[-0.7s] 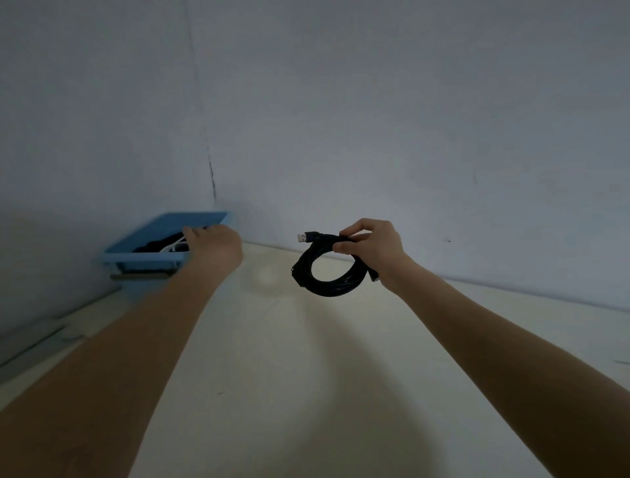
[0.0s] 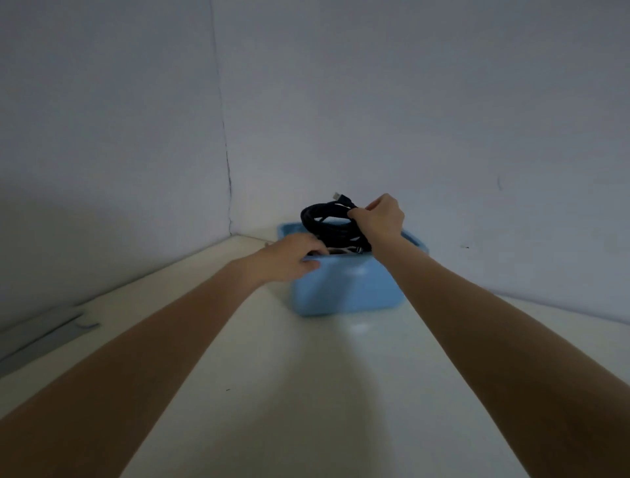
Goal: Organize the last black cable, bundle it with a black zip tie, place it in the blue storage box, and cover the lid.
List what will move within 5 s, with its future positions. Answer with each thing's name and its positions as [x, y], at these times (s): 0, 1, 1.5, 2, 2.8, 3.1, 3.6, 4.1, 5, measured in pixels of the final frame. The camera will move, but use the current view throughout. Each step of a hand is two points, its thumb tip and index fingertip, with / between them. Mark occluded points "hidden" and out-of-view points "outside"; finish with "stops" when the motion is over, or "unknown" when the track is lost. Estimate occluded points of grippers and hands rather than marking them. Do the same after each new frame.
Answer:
coiled black USB cable: [333, 221] [390, 240] [390, 240] [390, 240] [390, 240] hidden hidden hidden hidden
blue plastic storage box: [348, 273] [412, 279] stops
white box lid with gray handle: hidden outside outside outside [570, 256] [413, 232] [408, 240] stops
left hand: [315, 262]/[322, 256] [582, 338]/[576, 324] outside outside [530, 234]/[527, 214] [386, 225]/[378, 229] [403, 232]/[398, 229] [468, 238]/[469, 235] [464, 239]/[456, 243]
right hand: [353, 209]/[366, 209] outside outside outside [586, 238]/[556, 229] [428, 219]/[412, 216] [409, 226]/[392, 224] [476, 239]/[484, 251] [483, 243]/[484, 256]

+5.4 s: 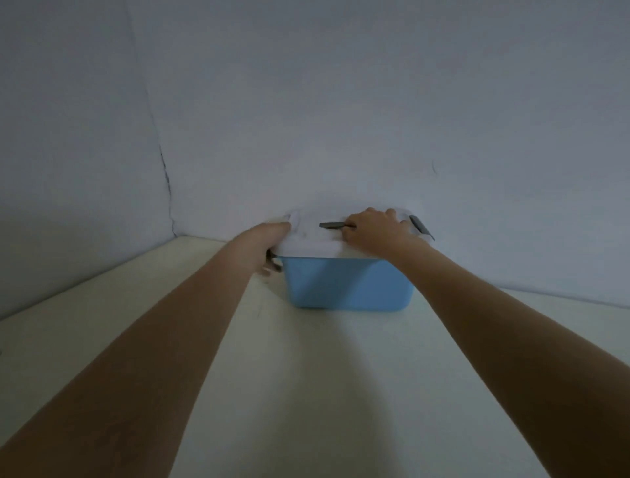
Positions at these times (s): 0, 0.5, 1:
blue plastic storage box: [349, 273] [349, 273] [258, 263]
white box lid with gray handle: [346, 232] [347, 231] [257, 225]
left hand: [295, 227]/[284, 238] [294, 223]/[277, 225] [261, 217]/[250, 223]
right hand: [348, 225]/[347, 225] [340, 227]/[340, 226] [269, 242]/[277, 222]

